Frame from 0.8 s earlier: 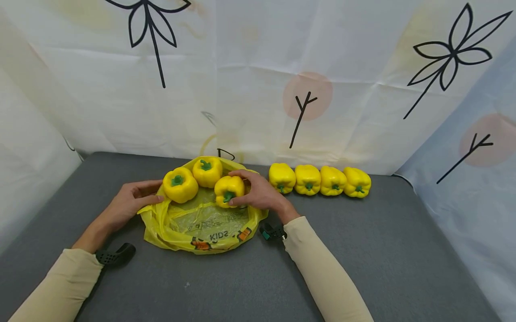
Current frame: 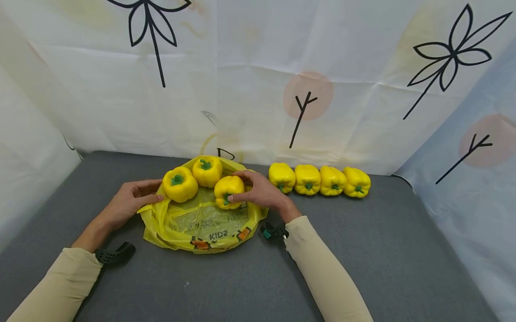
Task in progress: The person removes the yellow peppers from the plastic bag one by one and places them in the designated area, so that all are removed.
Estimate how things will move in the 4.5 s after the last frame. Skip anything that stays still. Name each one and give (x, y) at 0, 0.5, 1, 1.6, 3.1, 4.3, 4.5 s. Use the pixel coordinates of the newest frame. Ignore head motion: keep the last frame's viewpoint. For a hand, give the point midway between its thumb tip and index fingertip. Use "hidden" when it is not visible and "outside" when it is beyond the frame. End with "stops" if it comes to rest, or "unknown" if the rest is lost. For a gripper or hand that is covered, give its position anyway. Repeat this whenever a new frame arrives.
yellow bell pepper: (230, 192) (232, 191) (236, 189) (260, 195) (341, 198) (384, 194) (391, 193)
right hand: (230, 186) (231, 184) (236, 182) (259, 190) (341, 193) (386, 188) (393, 189)

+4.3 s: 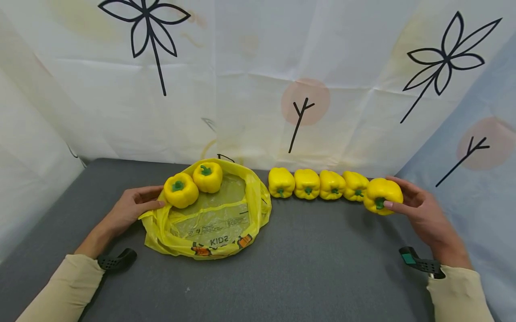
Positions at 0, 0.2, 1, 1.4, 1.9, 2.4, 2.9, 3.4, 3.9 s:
right hand: (385, 191) (391, 191) (395, 194) (390, 188) (386, 187) (385, 184) stops

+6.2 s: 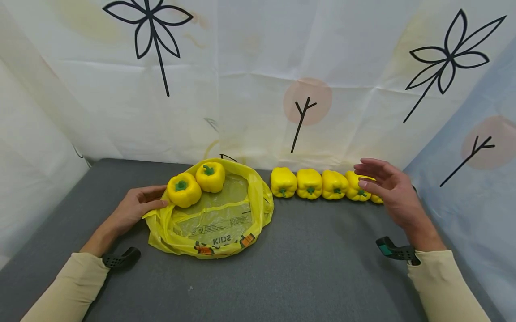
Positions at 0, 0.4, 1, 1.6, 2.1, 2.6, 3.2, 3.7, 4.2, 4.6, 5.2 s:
right hand: (360, 173) (345, 175) (320, 176) (293, 172) (267, 170) (250, 164) (230, 158) (223, 162) (220, 165) (220, 168) (215, 170)

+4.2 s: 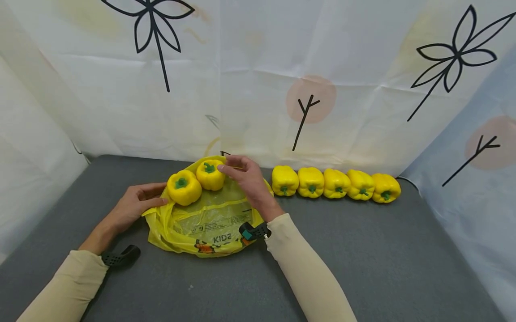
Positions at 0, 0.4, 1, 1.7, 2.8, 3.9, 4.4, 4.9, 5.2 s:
yellow bell pepper: (210, 174) (210, 174) (211, 174) (212, 180) (213, 194) (213, 191) (221, 186) (240, 188) (255, 190)
right hand: (221, 163) (220, 166) (215, 168) (214, 178) (211, 187) (211, 186) (221, 181) (239, 183) (254, 185)

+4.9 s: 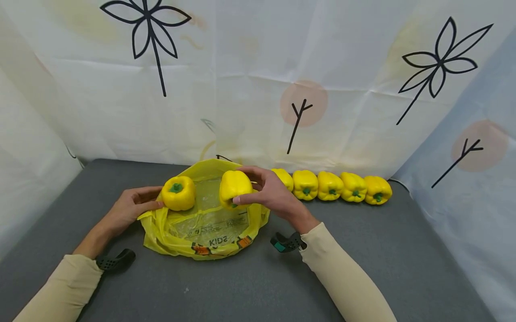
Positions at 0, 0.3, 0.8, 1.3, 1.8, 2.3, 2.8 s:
yellow bell pepper: (235, 190) (250, 192) (273, 196) (293, 199) (314, 202) (333, 201) (348, 201)
right hand: (234, 185) (249, 187) (272, 191) (292, 194) (314, 196) (334, 196) (348, 196)

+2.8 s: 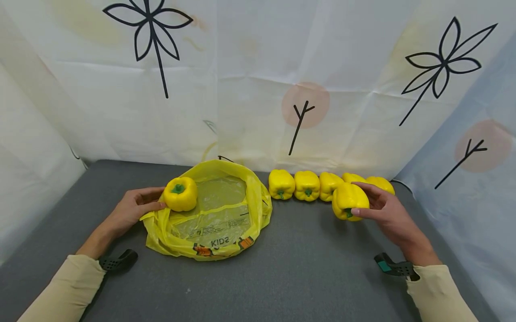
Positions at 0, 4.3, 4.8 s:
yellow bell pepper: (350, 202) (404, 195) (404, 195)
right hand: (350, 197) (403, 187) unknown

